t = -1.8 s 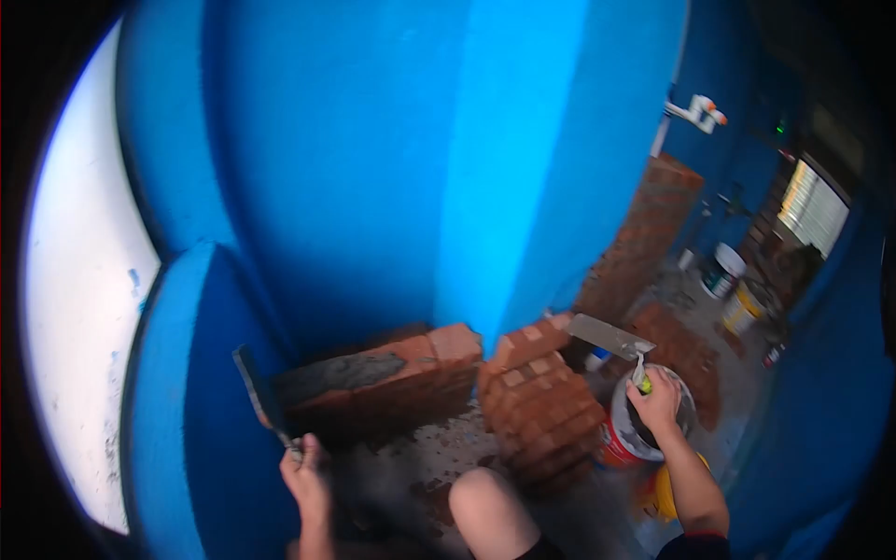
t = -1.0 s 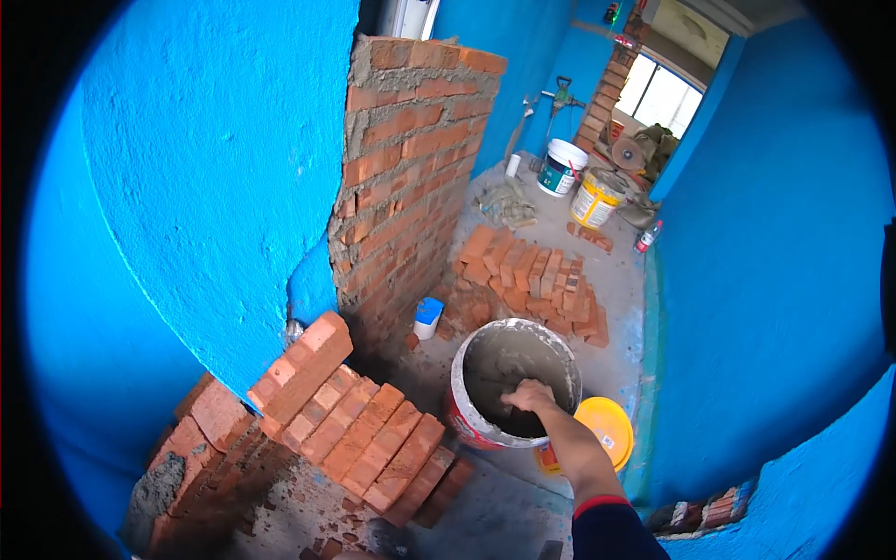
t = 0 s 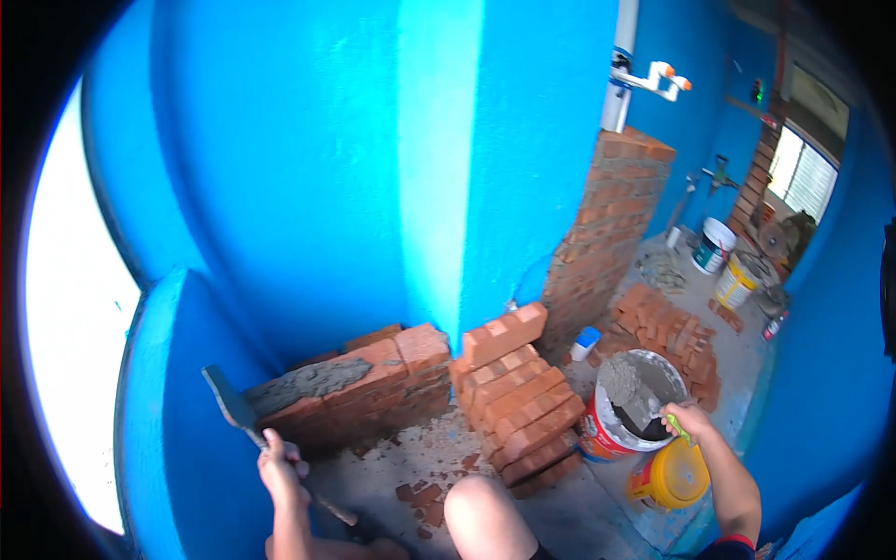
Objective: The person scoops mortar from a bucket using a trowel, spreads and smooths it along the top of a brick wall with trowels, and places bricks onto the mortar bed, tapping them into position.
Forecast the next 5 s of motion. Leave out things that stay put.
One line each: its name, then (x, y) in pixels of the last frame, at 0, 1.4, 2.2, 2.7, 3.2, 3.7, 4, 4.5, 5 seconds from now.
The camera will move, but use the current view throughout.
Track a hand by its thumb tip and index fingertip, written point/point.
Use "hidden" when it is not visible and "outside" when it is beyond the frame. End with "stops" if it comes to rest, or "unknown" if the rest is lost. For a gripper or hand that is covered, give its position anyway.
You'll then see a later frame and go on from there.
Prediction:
trowel with green handle: (644, 406) (393, 353) (377, 365) (297, 366) (259, 380) (326, 378) (402, 350) (445, 323) (461, 381)
long metal brick cleaver trowel: (241, 413) (262, 391) (255, 392) (294, 393) (346, 408) (413, 433) (474, 448) (518, 458) (504, 469)
left hand: (264, 427)/(283, 450) (289, 406)/(309, 429) (283, 406)/(302, 427) (317, 423)/(330, 434) (349, 449)/(341, 450) (389, 475)/(372, 463) (435, 483)/(422, 469) (462, 491)/(451, 476) (453, 502)/(442, 485)
right hand: (664, 407)/(662, 419) (414, 365)/(430, 357) (422, 388)/(418, 378) (352, 404)/(350, 390) (280, 410)/(296, 401) (348, 388)/(370, 386) (422, 367)/(442, 363) (463, 360)/(477, 348) (440, 434)/(446, 427)

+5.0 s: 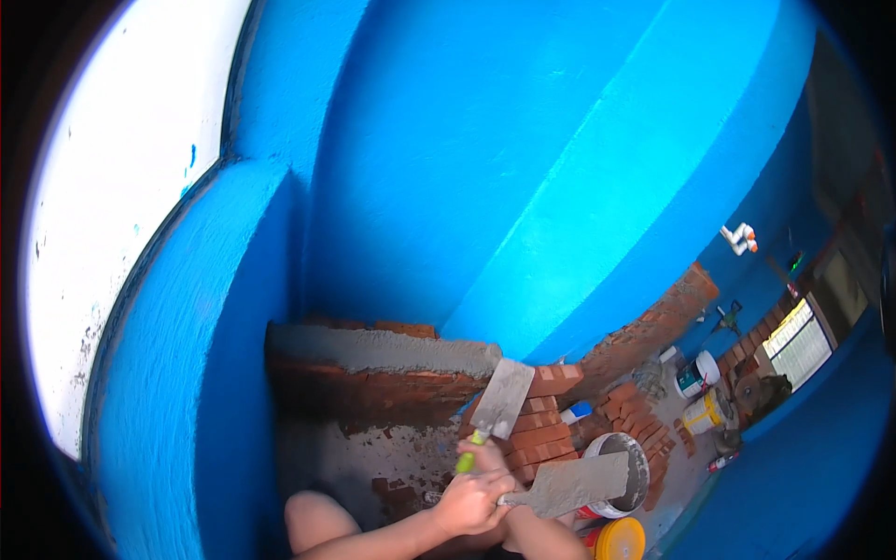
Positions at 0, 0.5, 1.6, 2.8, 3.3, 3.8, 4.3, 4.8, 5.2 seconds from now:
trowel with green handle: (498, 406) (468, 407) (446, 337) (344, 336) (314, 350) (420, 356) (514, 358) (502, 343) (347, 410)
long metal brick cleaver trowel: (567, 487) (553, 484) (559, 474) (546, 457) (551, 456) (556, 462) (580, 475) (579, 477) (570, 473)
left hand: (506, 508)/(504, 491) (496, 501)/(494, 487) (499, 493)/(496, 476) (491, 480)/(482, 470) (494, 477)/(485, 469) (502, 487)/(490, 474) (517, 496)/(512, 481) (516, 496)/(510, 483) (504, 498)/(503, 479)
right hand: (459, 445)/(466, 441) (417, 425)/(428, 421) (481, 368)/(481, 358) (378, 370)/(381, 355) (336, 369)/(352, 365) (439, 376)/(452, 361) (522, 384)/(537, 371) (510, 387)/(524, 376) (398, 448)/(394, 435)

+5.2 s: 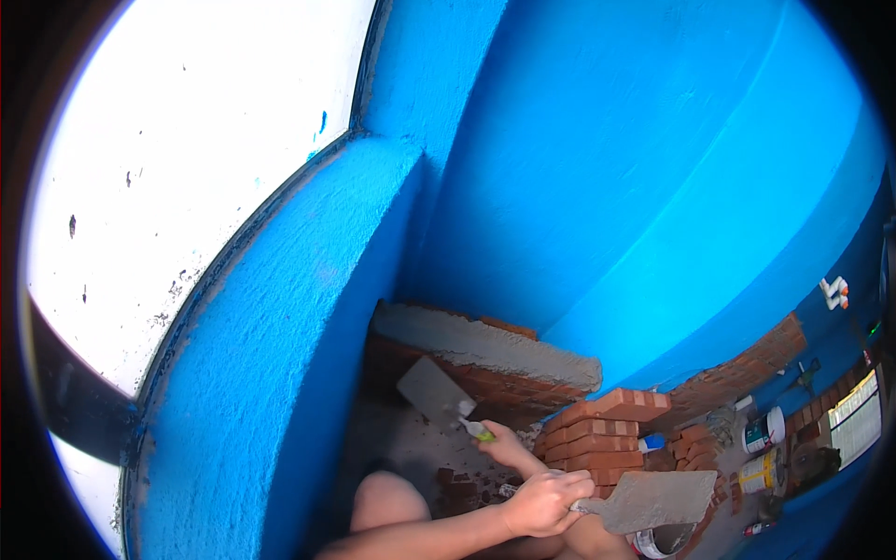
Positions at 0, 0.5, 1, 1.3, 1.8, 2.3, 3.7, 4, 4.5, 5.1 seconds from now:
trowel with green handle: (440, 396) (520, 396) (478, 335) (534, 312) (457, 334) (682, 399) (670, 544) stops
long metal brick cleaver trowel: (648, 501) (648, 482) (649, 488) (646, 476) (636, 469) (539, 397) (672, 486) (671, 487) (670, 486) (660, 468)
red brick: (627, 406) (627, 406) (627, 406) (627, 406) (627, 406) (627, 406) (641, 416) (625, 438) (584, 426) (576, 357)
left hand: (579, 514)/(586, 495) (582, 499)/(579, 484) (588, 499)/(586, 485) (582, 490)/(579, 477) (573, 479)/(568, 472) (547, 440)/(535, 446) (624, 434)/(628, 401) (608, 461)/(629, 416) (549, 446)/(581, 405) (541, 379)/(572, 349)
right hand: (481, 443)/(480, 429) (548, 435)/(549, 423) (518, 380)/(519, 358) (562, 361)/(561, 344) (491, 363)/(486, 343) (673, 461)/(690, 448) (644, 481)/(635, 490) (643, 483)/(634, 493) (639, 489)/(634, 499) (629, 482)/(625, 492)

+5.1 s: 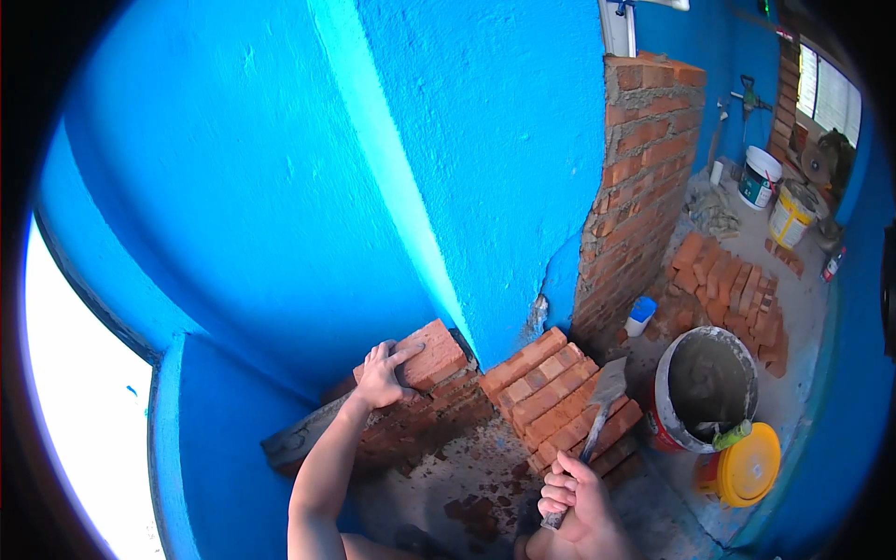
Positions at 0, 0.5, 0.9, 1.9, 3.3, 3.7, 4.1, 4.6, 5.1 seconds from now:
long metal brick cleaver trowel: (602, 406) (547, 414) (489, 415) (484, 410) (342, 429) (377, 422) (426, 401) (423, 416) (573, 396)
red brick: (605, 434) (605, 434) (605, 434) (605, 434) (605, 434) (611, 436) (615, 439) (543, 456) (366, 494)
left hand: (415, 398)/(419, 348) (424, 396)/(426, 346) (432, 390)/(427, 344) (432, 368)/(429, 342) (441, 470)/(436, 465) (599, 462)/(596, 415) (597, 465)/(599, 424) (526, 472)/(519, 442) (319, 486)/(364, 459)
right hand: (565, 452)/(563, 471) (525, 472)/(522, 486) (488, 459)/(488, 481) (486, 443)/(496, 464) (386, 513)/(399, 522) (418, 527)/(429, 536) (450, 512)/(463, 525) (455, 531)/(459, 536) (536, 520)/(551, 534)

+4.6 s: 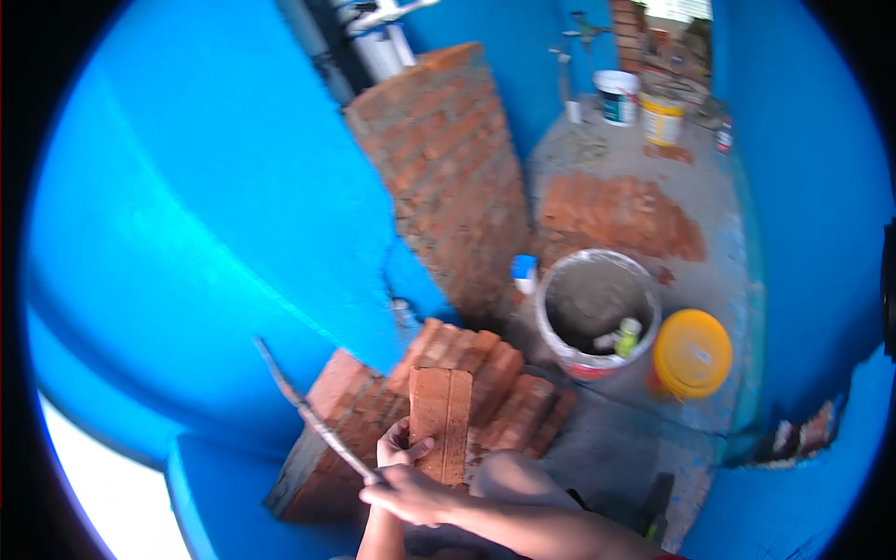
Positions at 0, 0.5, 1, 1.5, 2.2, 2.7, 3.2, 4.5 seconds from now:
long metal brick cleaver trowel: (308, 413) (389, 366) (362, 383) (363, 392) (334, 430) (251, 440) (279, 455) (406, 421)
red brick: (440, 424) (334, 501) (277, 480) (299, 454) stops
left hand: (432, 442)/(420, 420) (302, 509)/(323, 476) (267, 481)/(273, 462) (318, 472)/(300, 431) (303, 456)/(281, 434) (292, 474)/(287, 474) (291, 477)/(287, 476) (336, 490)/(333, 485)
right hand: (362, 491)/(377, 499) (418, 469)/(436, 478) (399, 472)/(413, 480) (404, 475)/(410, 477) (381, 486)/(384, 491) (307, 474)/(296, 451) (319, 477)/(310, 458) (421, 396)/(439, 372)

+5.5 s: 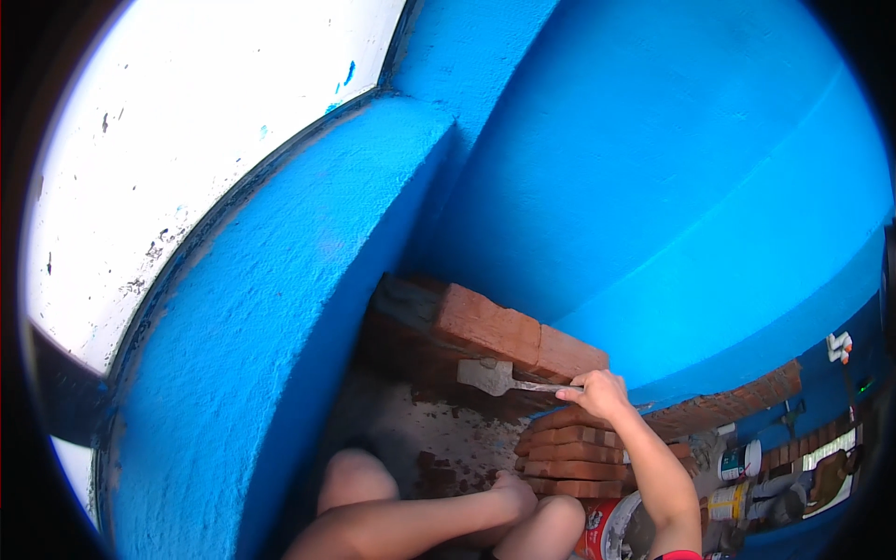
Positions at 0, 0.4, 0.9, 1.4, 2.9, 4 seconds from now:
long metal brick cleaver trowel: (504, 381) (456, 361) (459, 317) (642, 501) (625, 523) (579, 517)
left hand: (514, 518)/(515, 506) (513, 513)/(515, 501) (496, 510)/(500, 500) (509, 470)/(511, 464) (541, 515)/(566, 475) (540, 514)/(567, 476)
right hand: (559, 395)/(574, 393) (512, 386)/(528, 384) (503, 372)/(496, 406) (623, 557)/outside outside (563, 549)/(547, 555)

